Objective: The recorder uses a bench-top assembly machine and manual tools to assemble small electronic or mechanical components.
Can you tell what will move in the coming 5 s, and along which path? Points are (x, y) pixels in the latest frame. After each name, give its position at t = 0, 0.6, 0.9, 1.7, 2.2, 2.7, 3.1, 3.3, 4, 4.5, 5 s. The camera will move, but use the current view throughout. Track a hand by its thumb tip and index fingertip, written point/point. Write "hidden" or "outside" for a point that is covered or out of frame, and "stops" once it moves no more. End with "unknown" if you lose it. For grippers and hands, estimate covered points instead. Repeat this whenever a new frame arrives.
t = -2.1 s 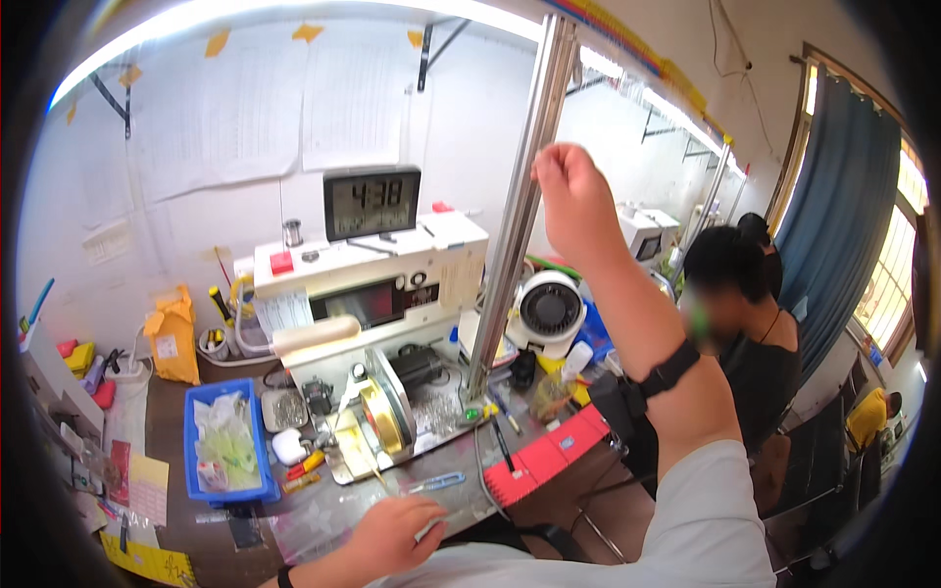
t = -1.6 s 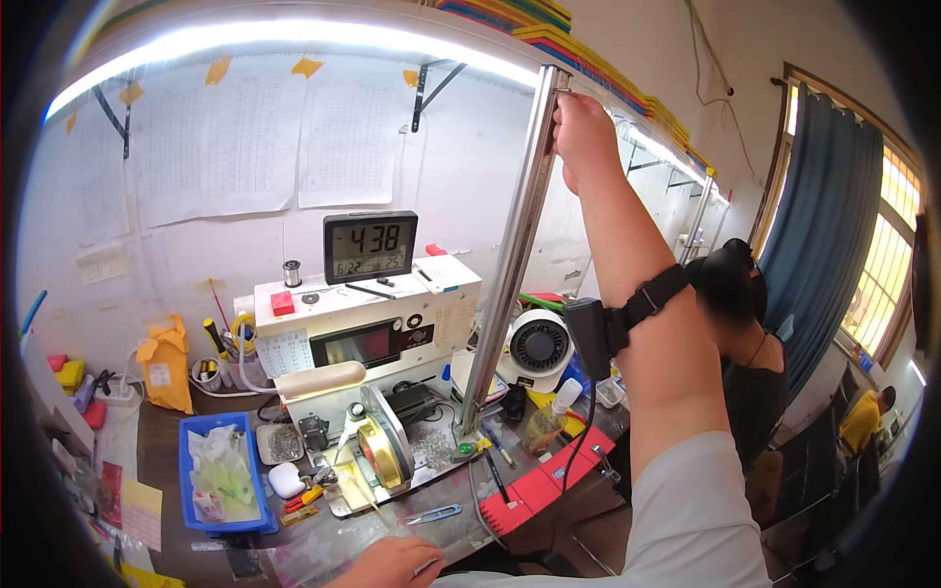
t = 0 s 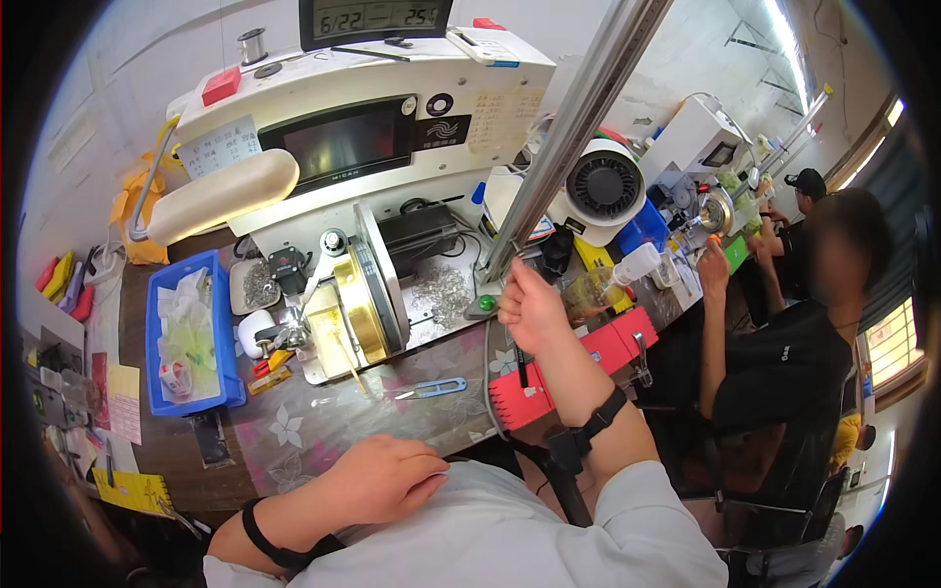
left hand: (439, 486)/(443, 474) (414, 390)/(412, 392) (323, 393)/(318, 388) (368, 351)/(368, 336) (263, 345)/(257, 356) (264, 336)/(265, 320) (287, 329)/(292, 327) (272, 332)/(267, 334) (301, 317)/(308, 308) (303, 359)/(295, 358) (337, 374)/(338, 371)
right hand: (521, 258)/(514, 277) (427, 427)/(432, 418) (436, 364)/(438, 357) (393, 312)/(384, 298) (437, 283)/(438, 275) (447, 320)/(450, 302) (355, 442)/(353, 434) (323, 425)/(326, 418) (329, 305)/(326, 310) (335, 340)/(327, 348) (351, 433)/(357, 425)

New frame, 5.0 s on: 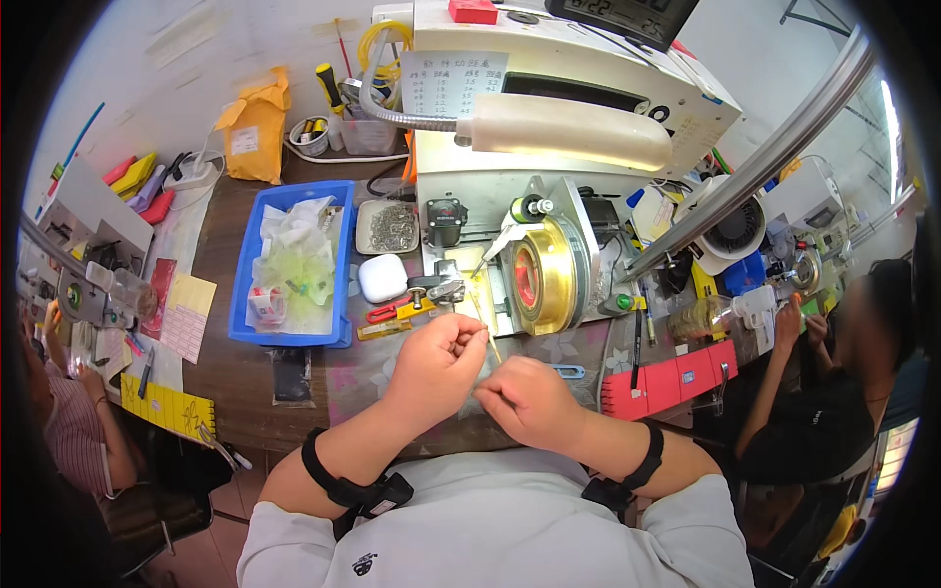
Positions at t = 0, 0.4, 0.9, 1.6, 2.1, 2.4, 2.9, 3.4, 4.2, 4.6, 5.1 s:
left hand: (484, 338)/(480, 335) (480, 338)/(477, 331) (464, 349)/(460, 345) (461, 341)/(458, 337) (456, 344)/(453, 342) (457, 348)/(454, 345) (455, 351)/(451, 348) (400, 288)/(395, 281) (433, 399)/(431, 398) (444, 395)/(454, 377) (465, 372)/(469, 358)
right hand: (479, 400)/(485, 393) (518, 354)/(521, 381) (499, 354)/(509, 378) (505, 394)/(524, 407) (507, 361)/(521, 377) (617, 319)/(624, 305) (633, 327)/(639, 308) (657, 336)/(662, 327) stops

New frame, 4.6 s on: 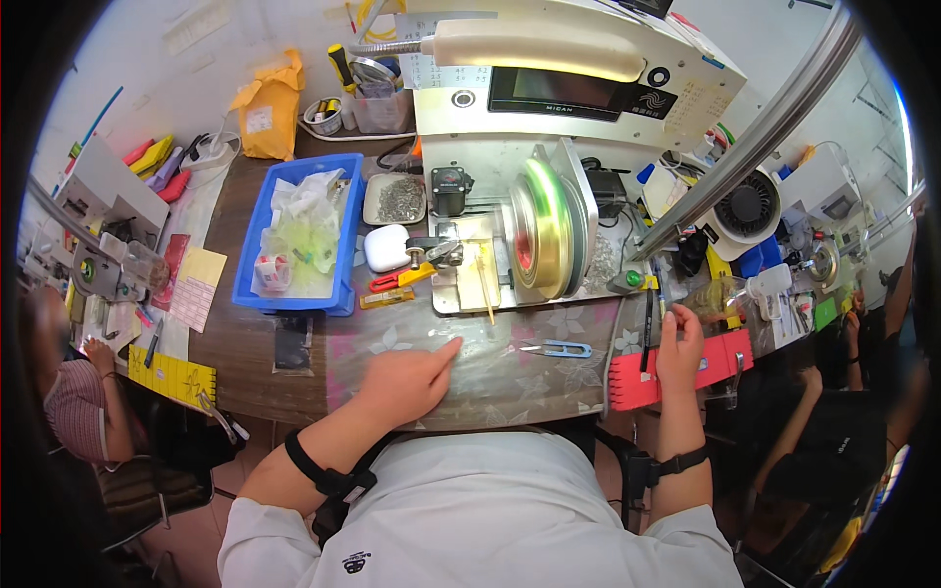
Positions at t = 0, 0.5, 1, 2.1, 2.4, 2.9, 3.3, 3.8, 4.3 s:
left hand: (443, 369)/(454, 350) (467, 347)/(472, 333) (329, 309)/(334, 294) (320, 249)/(316, 248) (297, 263)/(294, 244) (406, 362)/(404, 358) stops

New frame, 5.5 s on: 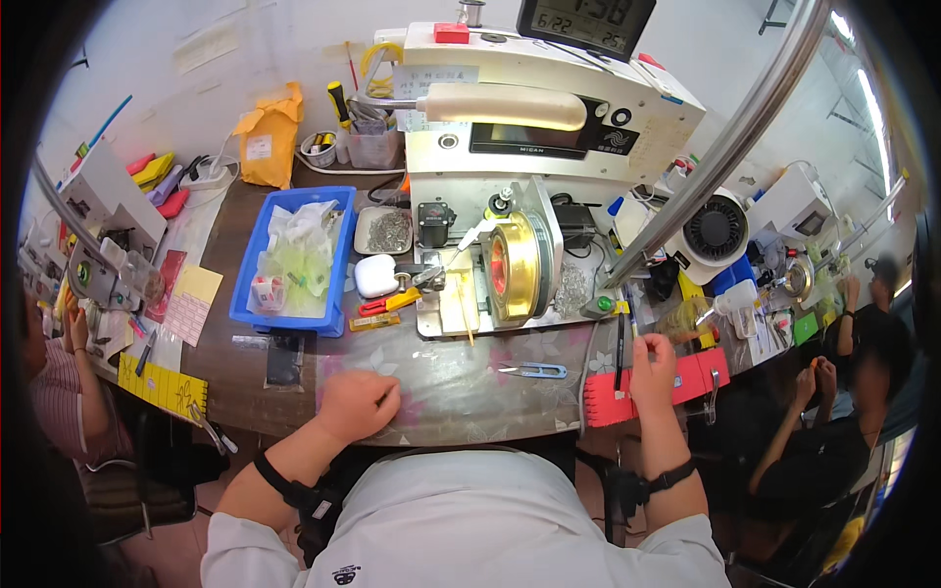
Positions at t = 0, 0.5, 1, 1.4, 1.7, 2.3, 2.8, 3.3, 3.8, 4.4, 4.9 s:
blue thread snips: (535, 370) (530, 374) (479, 365) (471, 342) (467, 338) (460, 364) (522, 370) (536, 368) stops
small metal hook with thread: hidden hidden hidden hidden hidden hidden hidden hidden hidden (455, 269) (479, 335)
left hand: (396, 390)/(393, 391) (412, 293)/(409, 268) (387, 286)/(387, 282) (431, 257)/(437, 256) (426, 265)/(432, 262) (431, 293)/(436, 292) (404, 344)/(409, 335) (398, 315)/(395, 288) (401, 319)/(400, 305) (447, 276)/(443, 271) (469, 350)/(469, 339)
right hand: (635, 342)/(640, 344) (533, 380)/(539, 367) (480, 369)/(465, 370) (477, 300)/(448, 318) (472, 297)/(447, 315) (467, 329)/(441, 347) (520, 379)/(526, 353) (448, 318)/(445, 316) (457, 280)/(455, 278) (461, 276)/(457, 276) (481, 329)/(476, 334)

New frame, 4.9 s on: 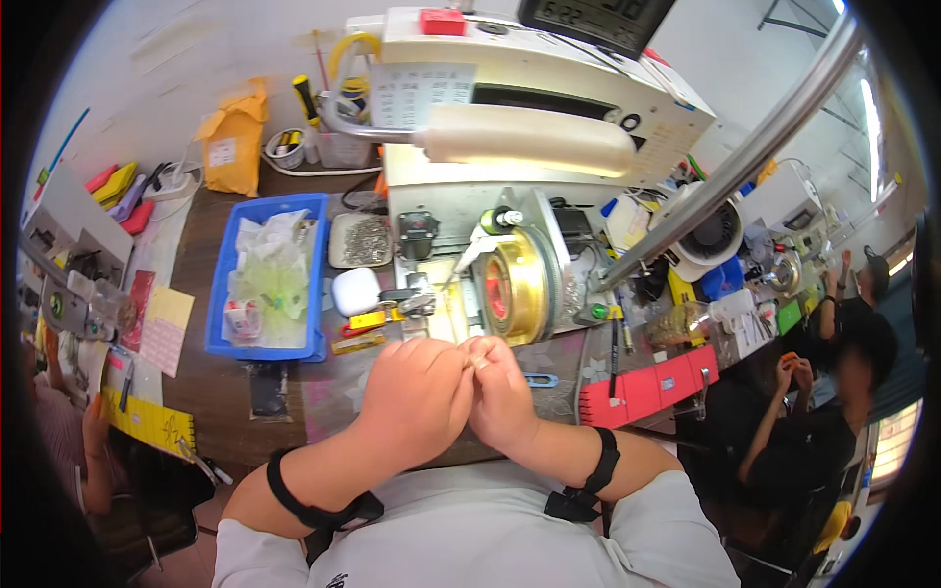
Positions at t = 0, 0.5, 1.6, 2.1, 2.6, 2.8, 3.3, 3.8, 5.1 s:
white glue bottle with needle tip: (731, 307) (731, 307) (604, 360) (592, 363) (581, 380) (582, 378) (652, 361) (730, 308) (723, 309)
black pen-like tool with white label: (613, 357) (613, 357) (613, 357) (613, 357) (613, 357) (613, 357) (613, 357) (613, 357) (657, 376)
small metal hook with thread: (473, 360) (467, 359) (483, 353) (487, 351) (482, 357) (483, 357) (464, 362) (468, 356) (469, 338)
left hand: (466, 379)/(465, 369) (467, 371)/(464, 368) (472, 364)/(470, 360) (476, 369)/(473, 362) (474, 373)/(472, 365) (475, 374)/(471, 365) (462, 374)/(459, 368) (457, 367)/(457, 363) (466, 359)/(463, 353)
right hand: (474, 351)/(469, 357) (476, 357)/(464, 360) (584, 373)/(605, 334) (584, 373)/(590, 337) (576, 388)/(574, 351) (577, 386)/(573, 350) (651, 366)/(657, 330) (728, 300)/(730, 301) (648, 374)/(639, 368)

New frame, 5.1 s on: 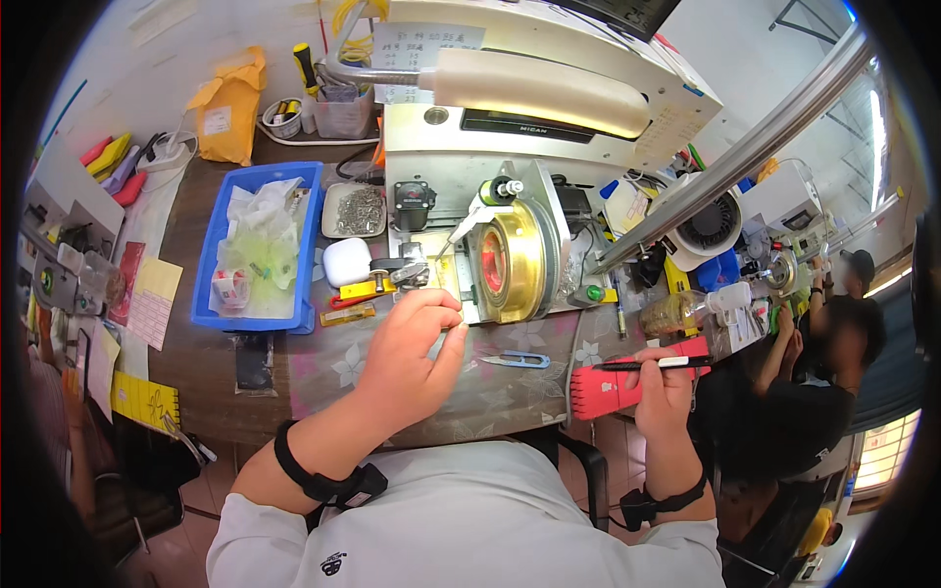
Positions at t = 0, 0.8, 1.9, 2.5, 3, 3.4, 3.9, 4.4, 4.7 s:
black pen-like tool with white label: (654, 363) (559, 332) (552, 327) (598, 337) stops
small metal hook with thread: (465, 312) (477, 325) (487, 324) (480, 327) hidden hidden hidden (513, 361) (517, 367)
left hand: (461, 334)/(458, 327) (469, 343)/(464, 332) (475, 346)/(476, 334) (471, 348)/(473, 338) (500, 337)/(501, 323) (494, 273)/(489, 260) (504, 340)/(504, 321) (493, 371)/(495, 359) (504, 389)/(505, 363)
right hand: (644, 361)/(635, 354) (516, 339)/(525, 319) (504, 338)/(511, 326) (620, 347)/(610, 330) (584, 288)/(579, 276) (598, 267)/(594, 263) (551, 370)/(557, 363) (525, 374)/(527, 372) (528, 374)/(533, 373)

